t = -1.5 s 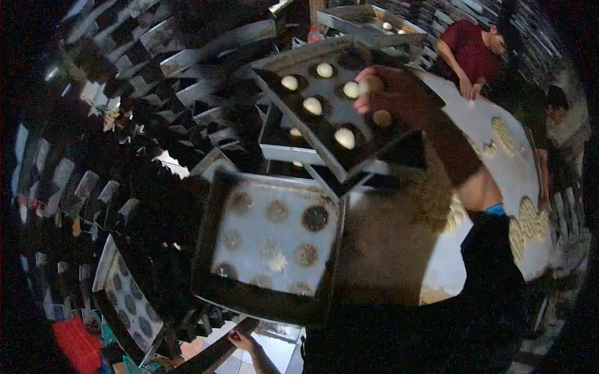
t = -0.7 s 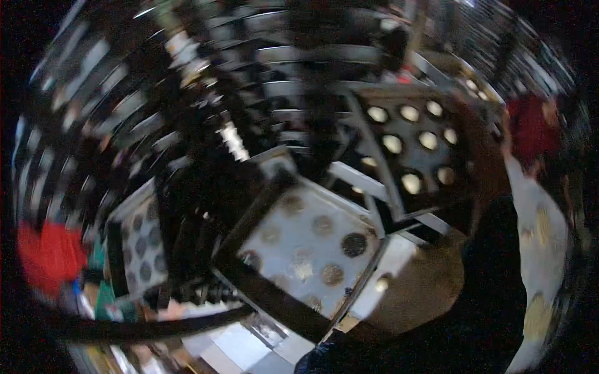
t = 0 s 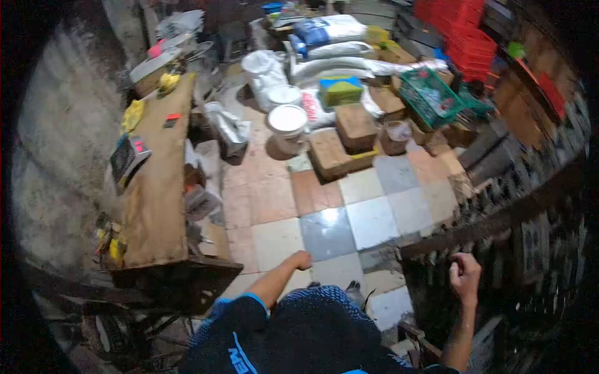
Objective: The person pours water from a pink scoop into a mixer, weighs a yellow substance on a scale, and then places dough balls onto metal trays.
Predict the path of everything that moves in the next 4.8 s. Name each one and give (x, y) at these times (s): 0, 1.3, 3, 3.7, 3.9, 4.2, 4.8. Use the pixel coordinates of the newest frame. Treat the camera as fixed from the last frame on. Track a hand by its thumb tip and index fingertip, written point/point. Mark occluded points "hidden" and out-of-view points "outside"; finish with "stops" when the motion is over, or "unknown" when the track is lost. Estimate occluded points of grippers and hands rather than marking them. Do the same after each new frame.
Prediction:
pink plastic scoop: (155, 49) (155, 49) (155, 49) (158, 50) (157, 51) (160, 46) (185, 31)
left hand: (311, 260)/(307, 258) (217, 138)/(217, 141) (226, 74)/(227, 75) (233, 71)/(233, 71) (242, 72)/(242, 73) (237, 66)/(238, 71) (235, 60)/(236, 63)
right hand: (455, 261)/(456, 256) (256, 95)/(259, 99) (203, 41)/(203, 42) (157, 45)/(158, 49) (157, 47)/(159, 50) (160, 42)/(163, 45) (187, 28)/(190, 29)

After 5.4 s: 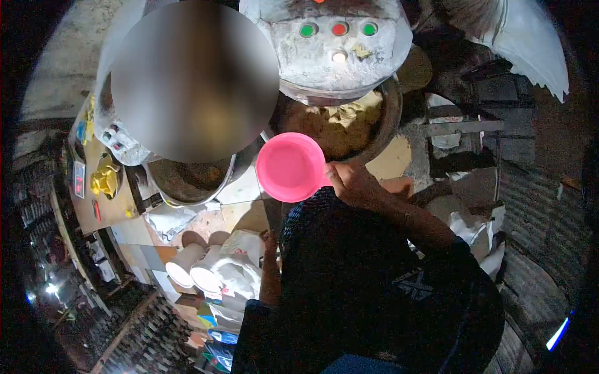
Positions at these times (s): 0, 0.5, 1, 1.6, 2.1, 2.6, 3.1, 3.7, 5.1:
pink plastic scoop: (291, 167) (304, 156) (305, 154) (303, 154) (304, 154) (303, 155) (303, 157) (301, 159) (88, 81)
left hand: (273, 229)/(269, 226) (275, 233)/(267, 228) (271, 233)/(264, 229) (272, 235)/(270, 232) (273, 234)/(270, 234) (273, 233)/(272, 237) (272, 236)/(271, 235) (274, 239)/(273, 236) (260, 274)/(256, 270)
right hand: (330, 172)/(327, 166) (334, 160)/(334, 157) (333, 153)/(341, 163) (333, 160)/(332, 155) (331, 152)/(340, 164) (333, 156)/(335, 157) (332, 155)/(337, 162) (332, 162)/(331, 160) (78, 77)/(96, 80)

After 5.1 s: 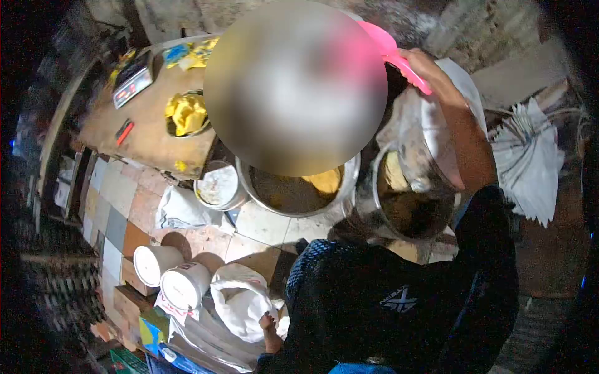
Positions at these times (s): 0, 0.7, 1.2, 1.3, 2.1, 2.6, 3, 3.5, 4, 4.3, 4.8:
pink plastic scoop: (371, 47) (336, 41) (336, 41) (336, 41) (336, 41) (336, 41) (336, 41) (336, 41) hidden hidden hidden
red-handled dough scraper: (124, 132) (124, 132) (124, 132) (124, 132) (124, 132) (124, 132) (122, 127) (113, 109) (93, 105) hidden hidden
left hand: (273, 313)/(270, 308) (207, 272)/(209, 274) (198, 267)/(198, 270) (192, 267)/(194, 271) (120, 252)/(119, 253) (94, 143)/(94, 142) (119, 103)/(117, 98) (103, 98)/(102, 93) (73, 192)/(71, 193) (68, 196)/(69, 199) (73, 204)/(74, 207)
right hand: (397, 46)/(397, 64) (363, 37)/(363, 47) (175, 70)/(180, 60) (136, 111)/(138, 105) (130, 118)/(130, 115) (145, 96)/(144, 89) (126, 120)/(131, 110) (118, 117)/(119, 111) (90, 117)/(91, 113) (65, 141)/(65, 139) (57, 149)/(58, 148)

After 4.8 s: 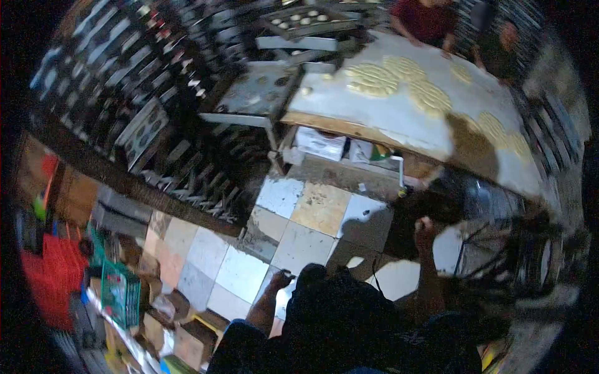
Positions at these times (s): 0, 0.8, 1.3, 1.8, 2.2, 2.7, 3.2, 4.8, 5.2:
metal baking tray with dark circles: (142, 133) (142, 133) (176, 76) (300, 9) (317, 3) (301, 10) stops
round dough ball: (306, 91) (306, 91) (306, 91) (306, 91) (306, 91) (306, 91) (306, 92) hidden (340, 94)
left hand: (295, 274)/(291, 269) (166, 110)/(163, 112) (193, 94)/(189, 96) (296, 11)/(297, 11) (318, 8)/(320, 11) (263, 62)/(258, 60) (255, 190)/(253, 186) (293, 193)/(293, 189) (324, 112)/(323, 108)
right hand: (420, 220)/(422, 218) (367, 119)/(374, 116) (357, 101)/(360, 101) (356, 93)/(358, 94) (356, 90)/(357, 90) (354, 97)/(356, 96) (303, 95)/(305, 90) (346, 105)/(348, 106) (338, 100)/(338, 88)

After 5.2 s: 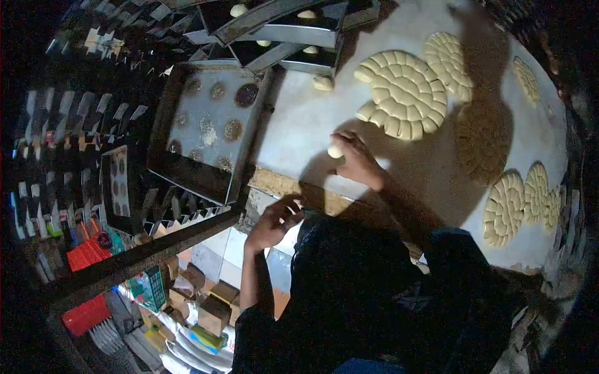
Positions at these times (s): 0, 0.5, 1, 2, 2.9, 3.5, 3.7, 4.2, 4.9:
round dough ball: (335, 150) (277, 150) (213, 153) (153, 74) outside stops
left hand: (299, 214)/(300, 197) (342, 158)/(339, 139) (204, 156)/(197, 142) (152, 176)/(149, 175) (179, 148)/(177, 133) (383, 122)/(376, 107) (355, 136)/(352, 132) (298, 188)/(303, 186) (340, 137)/(341, 120)
right hand: (331, 160)/(335, 134) (373, 169)/(372, 146) (221, 158)/(215, 138) (147, 89)/(154, 64) (414, 65)/(423, 58) (426, 177)/(430, 178) (437, 178)/(436, 180) (333, 184)/(330, 173) (426, 186)/(437, 178)

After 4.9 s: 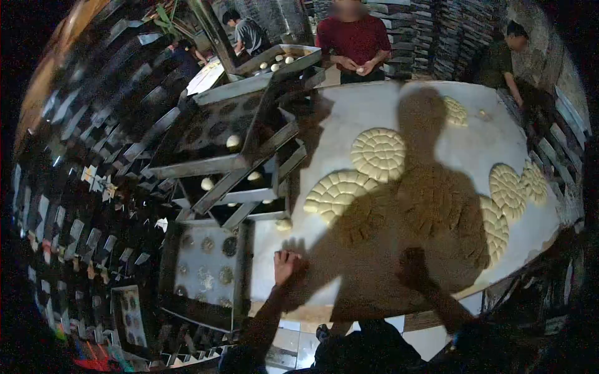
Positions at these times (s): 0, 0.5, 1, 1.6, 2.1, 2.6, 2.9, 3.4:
left hand: (307, 261)/(303, 248) (310, 254)/(310, 249) (301, 244)/(298, 239) (261, 287)/(262, 279) (265, 263)/(268, 254) (345, 259)/(350, 253) (358, 272)/(360, 267) (323, 269)/(312, 255)
right hand: (394, 266)/(400, 254) (388, 257)/(390, 246) (387, 245)/(391, 234) (299, 233)/(299, 235) (275, 260)/(277, 257) (352, 253)/(348, 254) (367, 261)/(369, 261) (350, 278)/(351, 273)

